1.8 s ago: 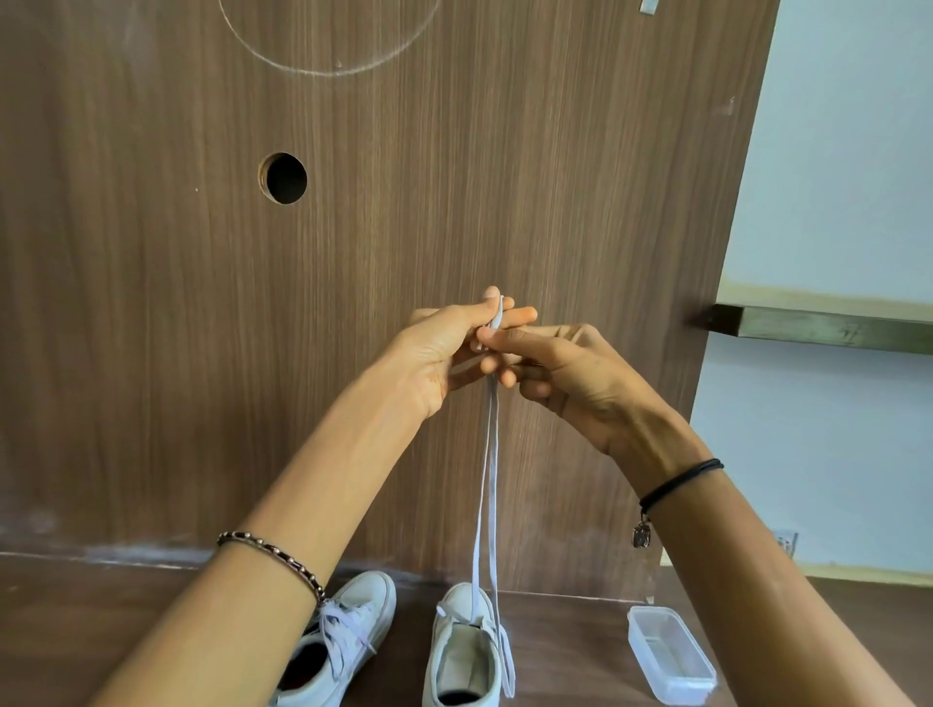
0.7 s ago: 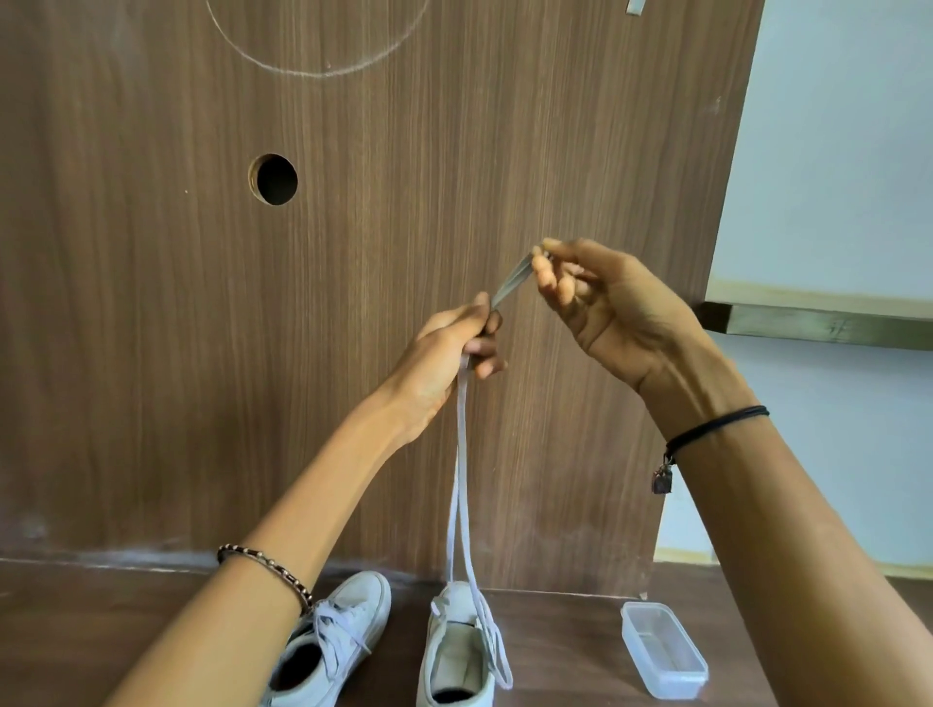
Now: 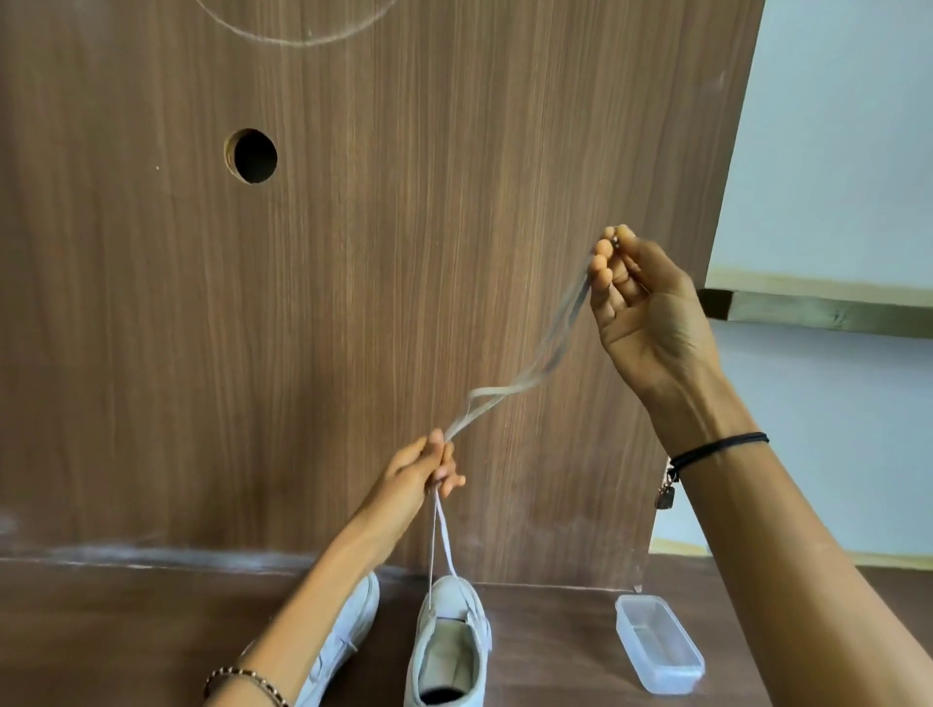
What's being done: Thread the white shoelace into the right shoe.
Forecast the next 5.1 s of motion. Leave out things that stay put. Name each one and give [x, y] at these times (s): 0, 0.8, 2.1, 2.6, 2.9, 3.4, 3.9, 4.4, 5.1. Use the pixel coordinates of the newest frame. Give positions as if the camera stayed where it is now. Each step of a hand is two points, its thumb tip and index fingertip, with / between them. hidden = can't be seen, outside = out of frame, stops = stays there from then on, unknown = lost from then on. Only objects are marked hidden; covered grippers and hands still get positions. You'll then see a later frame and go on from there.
white shoelace: [474, 411] [450, 483] [447, 502] [461, 448] [457, 472] [475, 498] [503, 492] [474, 525] [465, 511]
left hand: [446, 434]/[452, 458] [427, 480]/[426, 513] [425, 397]/[468, 408] [438, 466]/[452, 490] [437, 466]/[439, 500] [465, 483]/[476, 510] [461, 487]/[459, 518] [462, 500]/[466, 526] [446, 512]/[440, 547]
right hand: [617, 241]/[608, 235] [565, 335]/[556, 334] [453, 422]/[447, 432] [582, 307]/[580, 305] [528, 401]/[516, 409] [484, 471]/[480, 495] [559, 465]/[549, 476] [479, 493]/[464, 516] [491, 489]/[484, 518]

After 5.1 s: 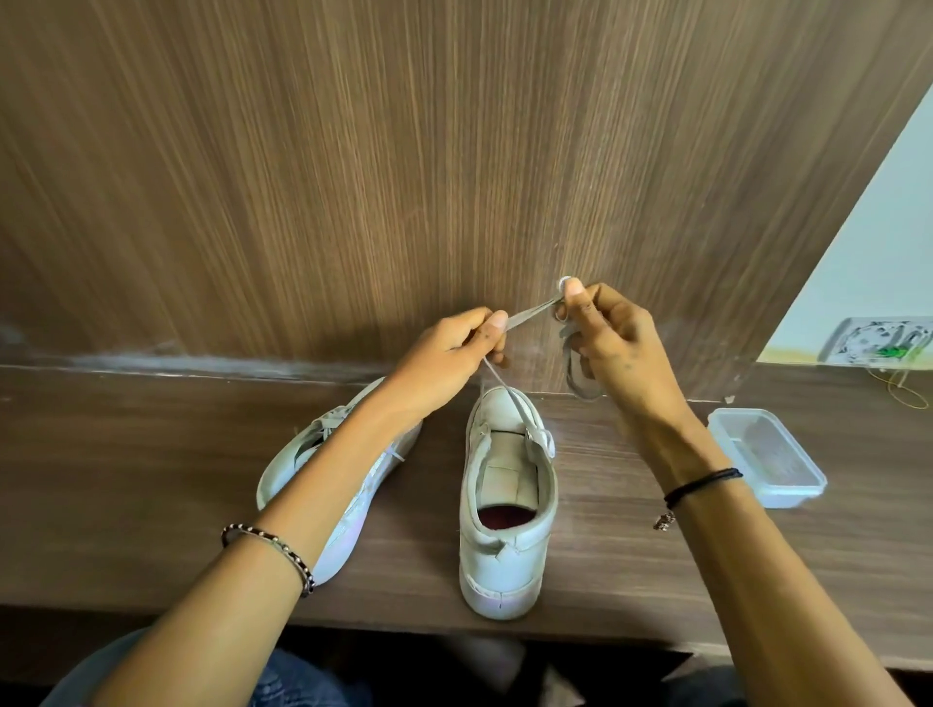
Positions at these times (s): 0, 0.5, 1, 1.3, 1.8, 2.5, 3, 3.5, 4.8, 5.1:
white shoelace: [531, 312] [501, 328] [523, 374] [499, 340] [495, 346] [494, 338] [530, 313] [517, 324] [491, 492] [479, 484]
left hand: [503, 314]/[496, 357] [478, 314]/[475, 353] [490, 336]/[499, 357] [485, 324]/[494, 364] [515, 406]/[486, 429] [470, 363]/[463, 388] [513, 434]/[499, 414] [480, 403]/[490, 399] [451, 383]/[467, 390] [441, 405]/[412, 431]
right hand: [572, 279]/[557, 320] [520, 327]/[519, 366] [503, 335]/[493, 349] [514, 325]/[513, 340] [514, 319]/[512, 340] [528, 305]/[523, 331] [538, 253]/[543, 271] [517, 273]/[526, 283] [523, 385]/[536, 436] [503, 432]/[506, 446]

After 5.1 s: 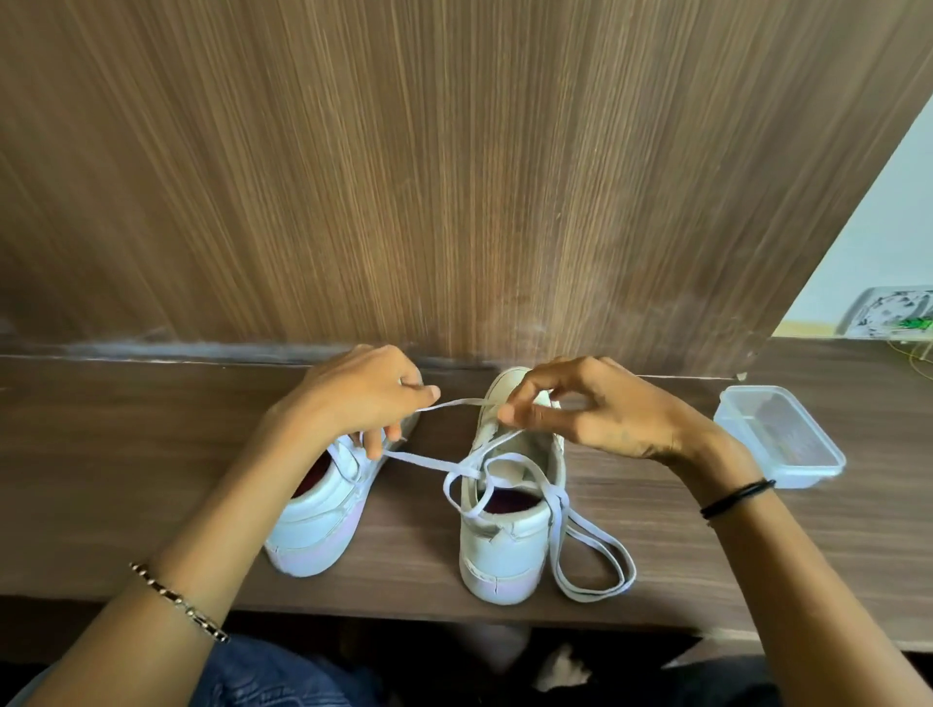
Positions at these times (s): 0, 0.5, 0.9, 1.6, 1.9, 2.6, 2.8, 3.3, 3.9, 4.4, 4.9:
white shoelace: [478, 469] [524, 419] [459, 460] [456, 474] [460, 472] [490, 490] [484, 491] [495, 492] stops
left hand: [438, 388]/[409, 415] [540, 329]/[533, 368] [441, 282]/[438, 319] [489, 327]/[482, 369] [493, 340]/[503, 372] [495, 340]/[490, 381] [510, 341]/[505, 383] [518, 394]/[483, 411] [468, 418]/[478, 416] stops
right hand: [502, 417]/[506, 430] [530, 336]/[518, 342] [562, 319]/[553, 325] [570, 322]/[562, 324] [493, 332]/[493, 359] [522, 349]/[525, 360] [501, 370]/[491, 352] [540, 385]/[541, 393] [527, 385]/[522, 392] [512, 416]/[509, 420] [507, 415]/[506, 421]

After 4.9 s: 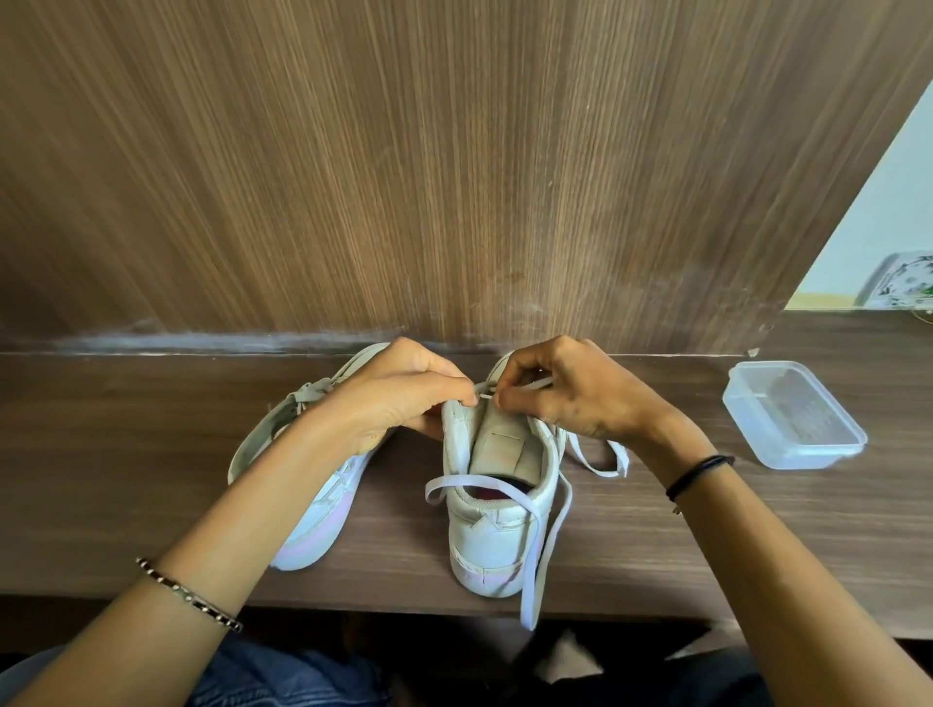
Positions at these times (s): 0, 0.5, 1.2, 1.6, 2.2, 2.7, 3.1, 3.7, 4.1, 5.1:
white shoelace: [493, 481] [491, 484] [485, 399] [437, 365] [451, 377] [459, 396] [467, 397] [480, 397] stops
left hand: [467, 403]/[471, 407] [477, 378]/[473, 394] [441, 357]/[422, 368] [364, 236]/[354, 261] [428, 325]/[434, 335] [446, 365]/[444, 363] [419, 370]/[411, 383] [445, 406]/[460, 397] [425, 402]/[425, 425] [462, 396]/[472, 391]
right hand: [501, 398]/[500, 405] [496, 389]/[493, 395] [508, 351]/[508, 375] [508, 351]/[508, 376] [510, 344]/[507, 372] [542, 351]/[528, 362] [547, 388]/[541, 394] [533, 400]/[522, 384] [542, 415]/[528, 393] [502, 403]/[485, 392]

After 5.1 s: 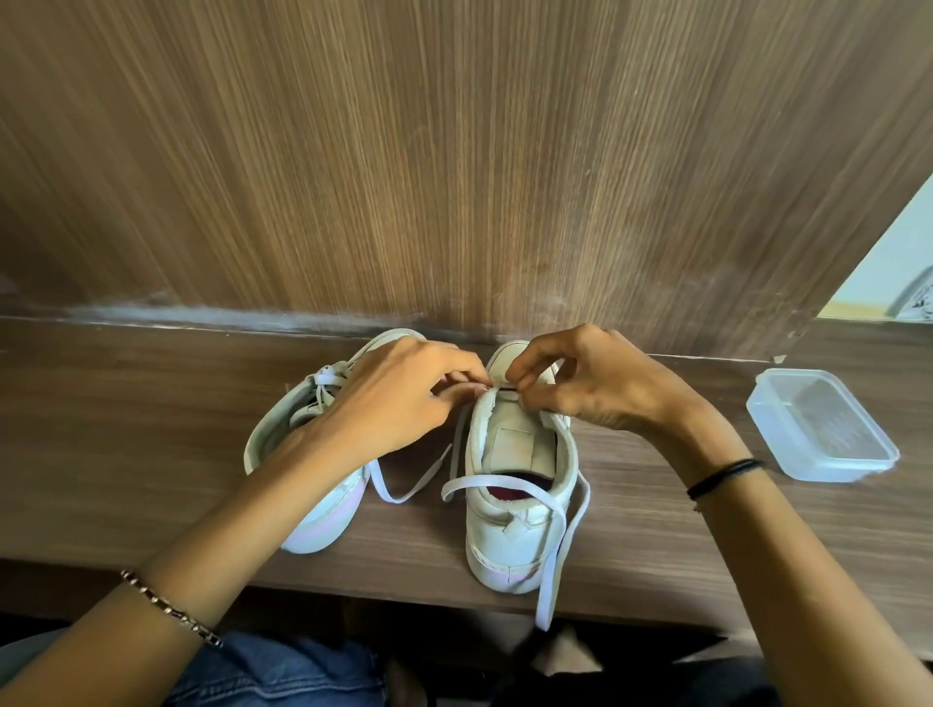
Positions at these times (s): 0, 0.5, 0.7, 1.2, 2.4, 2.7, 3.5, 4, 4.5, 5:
left hand: [483, 387]/[493, 383] [470, 381]/[464, 397] [471, 394]/[499, 381] [448, 371]/[480, 383] [499, 379]/[496, 394] [485, 380]/[482, 396] [478, 356]/[471, 373] [476, 350]/[470, 373] [473, 368]/[465, 391] [483, 366]/[484, 374]
right hand: [524, 397]/[508, 385] [528, 399]/[504, 388] [514, 403]/[507, 392] [500, 399]/[498, 391] [561, 380]/[541, 376] [557, 395]/[537, 384] [541, 412]/[545, 378] [538, 409]/[539, 377] stops

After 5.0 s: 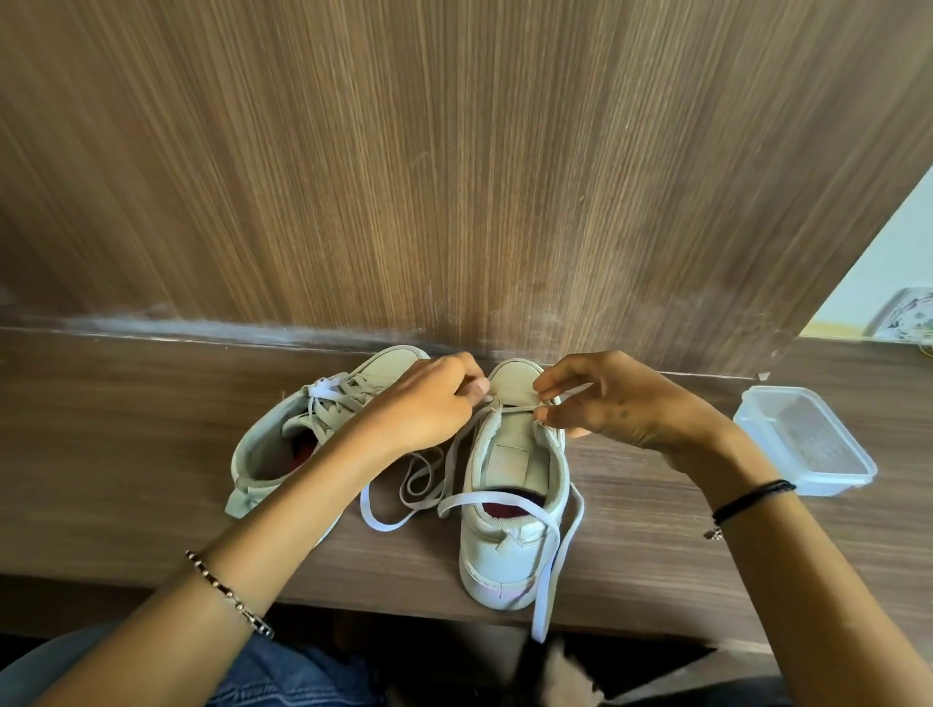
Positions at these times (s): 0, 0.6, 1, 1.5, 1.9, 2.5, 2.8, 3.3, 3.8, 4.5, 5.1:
white shoelace: [503, 410] [475, 414] [440, 426] [415, 388] [421, 397] [441, 397] [436, 416] [454, 412] [528, 396] [545, 395] [545, 394]
left hand: [481, 381]/[482, 389] [480, 340]/[443, 386] [491, 298]/[454, 363] [411, 214]/[393, 256] [434, 242]/[421, 281] [407, 230]/[395, 275] [402, 215]/[374, 252] [506, 343]/[523, 347] [533, 379]/[535, 389] [541, 396]/[556, 393] [551, 403]/[554, 391]
right hand: [536, 417]/[534, 394] [541, 376]/[531, 370] [478, 352]/[457, 329] [445, 278]/[459, 325] [612, 228]/[601, 253] [552, 253]/[529, 289] [545, 314]/[541, 326] [568, 344]/[554, 380] [527, 413]/[551, 436] [564, 414]/[555, 432] [563, 414]/[552, 430]

